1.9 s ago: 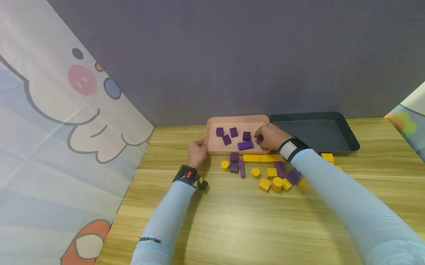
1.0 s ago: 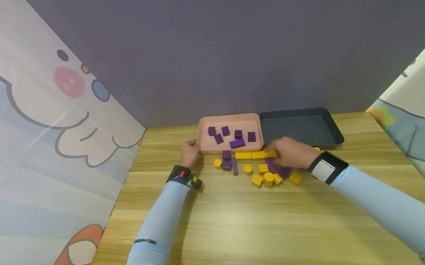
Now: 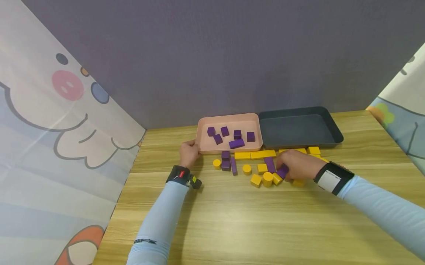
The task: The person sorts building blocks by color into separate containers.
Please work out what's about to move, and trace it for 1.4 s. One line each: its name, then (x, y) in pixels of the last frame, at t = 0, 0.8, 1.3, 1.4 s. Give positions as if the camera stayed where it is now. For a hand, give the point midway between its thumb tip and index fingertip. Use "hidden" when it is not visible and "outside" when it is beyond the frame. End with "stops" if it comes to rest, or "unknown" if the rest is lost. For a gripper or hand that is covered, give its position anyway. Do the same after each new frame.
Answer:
purple rectangular block: (283, 172) (274, 146) (245, 118) (244, 118)
right hand: (282, 180) (272, 153) (245, 121) (244, 121)

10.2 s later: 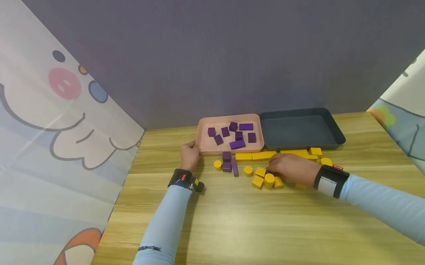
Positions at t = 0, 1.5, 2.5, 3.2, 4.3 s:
purple rectangular block: (273, 172) (248, 141) (249, 144) stops
right hand: (274, 179) (248, 147) (250, 151) (251, 149) (222, 171)

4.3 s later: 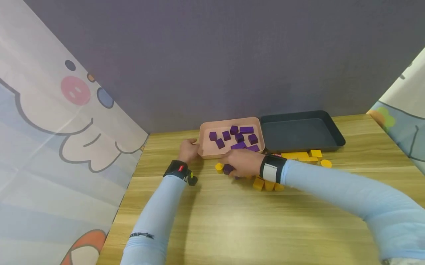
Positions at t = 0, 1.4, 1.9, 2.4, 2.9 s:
purple cube: hidden hidden hidden (221, 149) (227, 132)
right hand: (222, 172) (226, 174) (227, 179) (223, 155) (226, 137)

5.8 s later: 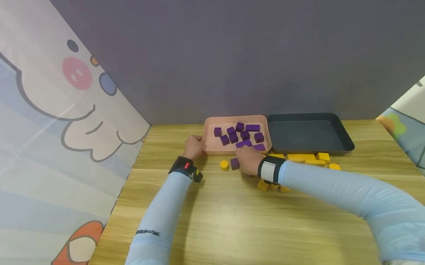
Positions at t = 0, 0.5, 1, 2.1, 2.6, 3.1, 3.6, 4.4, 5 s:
purple cube: (234, 163) (234, 163) (234, 163) (234, 163) (234, 163) (234, 163) (234, 163) (236, 169) (238, 172)
flat purple block: hidden (236, 145) (218, 128) (215, 144) stops
right hand: (241, 165) (236, 150) (216, 125) (213, 142) (216, 139) (225, 145) (233, 166) (234, 172) (238, 178)

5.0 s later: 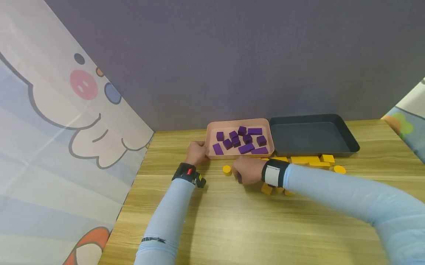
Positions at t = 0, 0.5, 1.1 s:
purple cube: (239, 177) (231, 145) (231, 147)
right hand: (239, 183) (229, 152) (229, 149)

